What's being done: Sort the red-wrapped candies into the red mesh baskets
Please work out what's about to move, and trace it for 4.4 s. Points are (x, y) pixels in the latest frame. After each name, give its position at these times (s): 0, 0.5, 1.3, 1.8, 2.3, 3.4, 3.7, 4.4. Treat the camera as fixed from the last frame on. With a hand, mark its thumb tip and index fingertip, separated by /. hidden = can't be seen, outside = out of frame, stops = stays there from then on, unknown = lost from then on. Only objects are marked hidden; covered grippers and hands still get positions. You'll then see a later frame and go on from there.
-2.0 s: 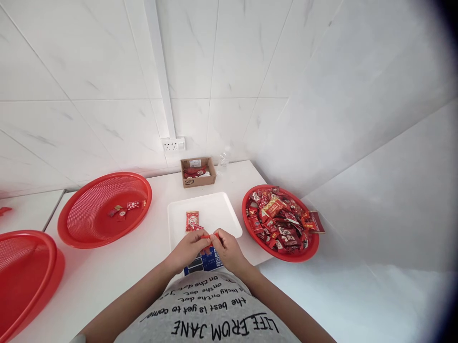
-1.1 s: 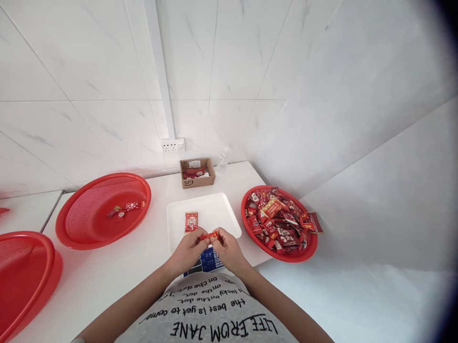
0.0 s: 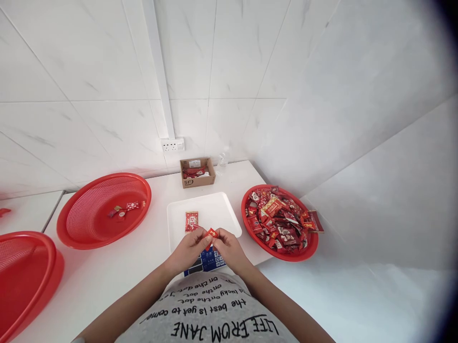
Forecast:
left hand: (211, 236)/(209, 245) (210, 242)/(207, 251) (198, 253)/(198, 253) (194, 250)/(198, 235) (195, 250)/(197, 242) stops
right hand: (211, 238)/(213, 242) (211, 240)/(213, 245) (210, 234)/(212, 244) (223, 237)/(221, 235) (255, 227)/(258, 223) (263, 235)/(260, 230) (270, 224)/(267, 221) (265, 236)/(265, 235)

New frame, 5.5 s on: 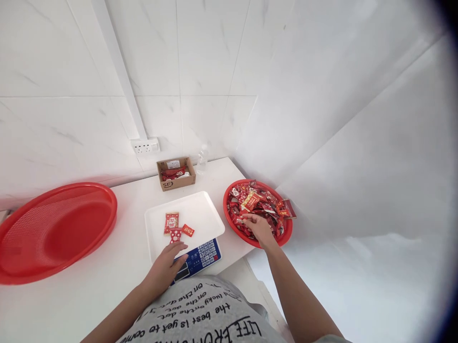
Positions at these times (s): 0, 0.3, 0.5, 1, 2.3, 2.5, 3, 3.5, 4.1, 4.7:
small dark red candy: (240, 220) (189, 251) (182, 256) (191, 242) (183, 217) stops
left hand: (185, 254)/(188, 247) (192, 251)/(193, 258) (187, 253)/(185, 263) (182, 257)/(184, 255) (181, 239)/(181, 225) (179, 247)/(182, 236) (177, 254)/(180, 247) (178, 255)/(182, 248) (170, 260)/(174, 253) (171, 260)/(175, 254)
right hand: (243, 220)/(240, 217) (199, 248)/(196, 245) (188, 259)/(186, 260) (197, 241)/(197, 247) (224, 228)/(221, 221) (246, 228)/(245, 222) (243, 229)/(241, 228) (239, 215)/(238, 211) (195, 230)/(190, 222) (189, 232)/(186, 223)

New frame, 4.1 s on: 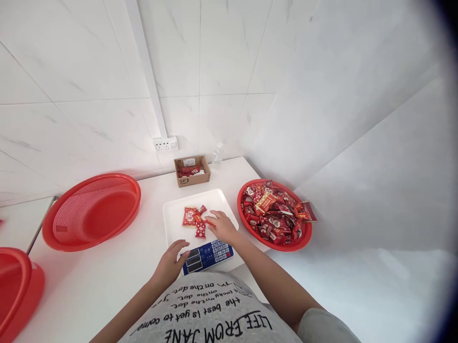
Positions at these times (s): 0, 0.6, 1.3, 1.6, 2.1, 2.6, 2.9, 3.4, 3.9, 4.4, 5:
red mesh basket: (92, 212) (92, 212) (92, 212) (92, 212) (92, 212) (92, 212) (92, 212) (92, 212) (92, 212) (92, 211) (113, 213)
red polka-dot candy: (200, 229) (200, 229) (200, 229) (199, 226) (200, 225) (199, 226) (200, 224) (201, 219) stops
left hand: (186, 250)/(190, 245) (187, 250)/(190, 245) (188, 251)/(191, 245) (187, 251)/(191, 246) (187, 251)/(191, 246) (188, 251)/(192, 247) (187, 252)/(191, 247) (187, 252)/(190, 247) (187, 250)/(190, 245) (135, 229)/(124, 222) (159, 229)/(152, 221)
right hand: (209, 225)/(204, 217) (204, 226)/(201, 218) (200, 241)/(197, 232) (205, 233)/(201, 224) (210, 228)/(206, 221) (202, 228)/(199, 219) (206, 225)/(205, 216) (210, 222)/(209, 214) (209, 227)/(205, 223) (247, 226)/(244, 221) (251, 227)/(248, 224)

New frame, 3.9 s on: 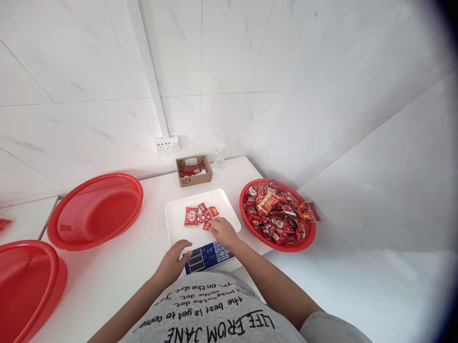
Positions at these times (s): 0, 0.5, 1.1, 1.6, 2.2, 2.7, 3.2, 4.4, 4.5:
red mesh basket: (95, 211) (95, 211) (116, 213) (126, 211) stops
red packet with white emblem: (191, 216) (191, 216) (191, 216) (191, 213) (170, 216) (130, 220) stops
red polka-dot candy: (203, 217) (203, 217) (203, 217) (203, 217) (183, 207) (154, 210) stops
small orange-red candy: (213, 212) (213, 212) (213, 212) (213, 212) (213, 212) (213, 212) (212, 217) (195, 215) (177, 208)
left hand: (189, 251)/(193, 245) (137, 229)/(127, 222) (161, 228)/(154, 221) (200, 225)/(204, 215) (177, 215)/(184, 210) (203, 222)/(201, 207) (213, 218)/(212, 216) (195, 215)/(194, 215) (180, 207)/(179, 207)
right hand: (211, 227)/(207, 223) (250, 226)/(246, 221) (253, 228)/(250, 224) stops

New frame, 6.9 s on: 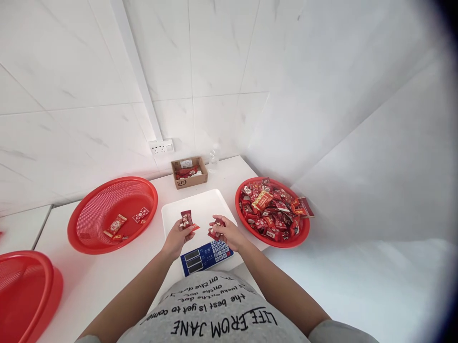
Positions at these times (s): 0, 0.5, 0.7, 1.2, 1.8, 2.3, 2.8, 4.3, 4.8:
small orange-red candy: (194, 229) (191, 236) (187, 238) (190, 241) (186, 243) (187, 244) (188, 246) (177, 235) (189, 252)
dark red wrapped candy: (216, 229) (234, 226) (253, 223) hidden hidden hidden hidden hidden hidden
flat red packet: hidden hidden hidden hidden hidden (243, 204) (208, 213) stops
red and gold packet: (263, 200) (263, 200) (263, 200) (263, 200) (263, 200) (263, 200) (262, 197) (197, 220) (197, 220)
left hand: (195, 224)/(191, 219) (191, 239)/(189, 227) (189, 244)/(190, 231) (192, 239)/(192, 235) (190, 241)/(190, 238) (189, 240)/(190, 239) (191, 241)/(191, 240) (187, 234)/(184, 227) (196, 241)/(196, 239)
right hand: (212, 226)/(213, 217) (231, 226)/(233, 215) (250, 220)/(252, 209) (245, 211)/(248, 208) (256, 209)/(253, 209) (250, 203)/(246, 200) (261, 207)/(258, 197) (243, 218)/(242, 208) (293, 223)/(298, 216)

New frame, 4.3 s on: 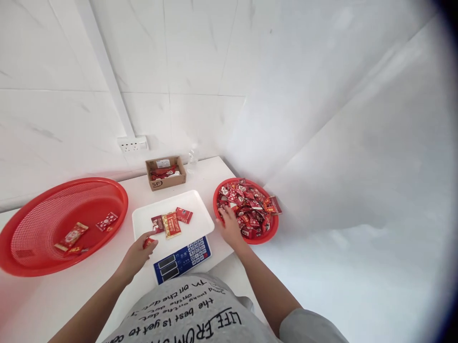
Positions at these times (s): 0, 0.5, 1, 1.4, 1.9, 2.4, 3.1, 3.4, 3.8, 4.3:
small orange-red candy: (149, 243) (162, 261) (161, 262) (151, 266) (154, 256) (163, 241) (161, 240) (164, 225) hidden hidden
red and gold packet: (171, 224) (171, 224) (171, 224) (171, 224) (171, 232) stops
red, yellow and black packet: hidden (267, 220) (230, 210) (167, 209) stops
left hand: (160, 241)/(158, 233) (169, 248)/(170, 246) (167, 251)/(168, 249) (156, 256)/(158, 254) (159, 257)/(158, 245) (166, 246)/(164, 240) (162, 244)/(161, 242) (170, 227)/(168, 222) (171, 230)/(171, 217) (146, 252)/(142, 268)
right hand: (219, 220)/(220, 210) (265, 221)/(269, 214) (230, 210)/(228, 203) (175, 220)/(167, 209) (175, 243)/(171, 233) (176, 231)/(176, 236) (177, 248)/(173, 245) (186, 242)/(182, 239) (186, 230)/(184, 217) (196, 240)/(191, 236)

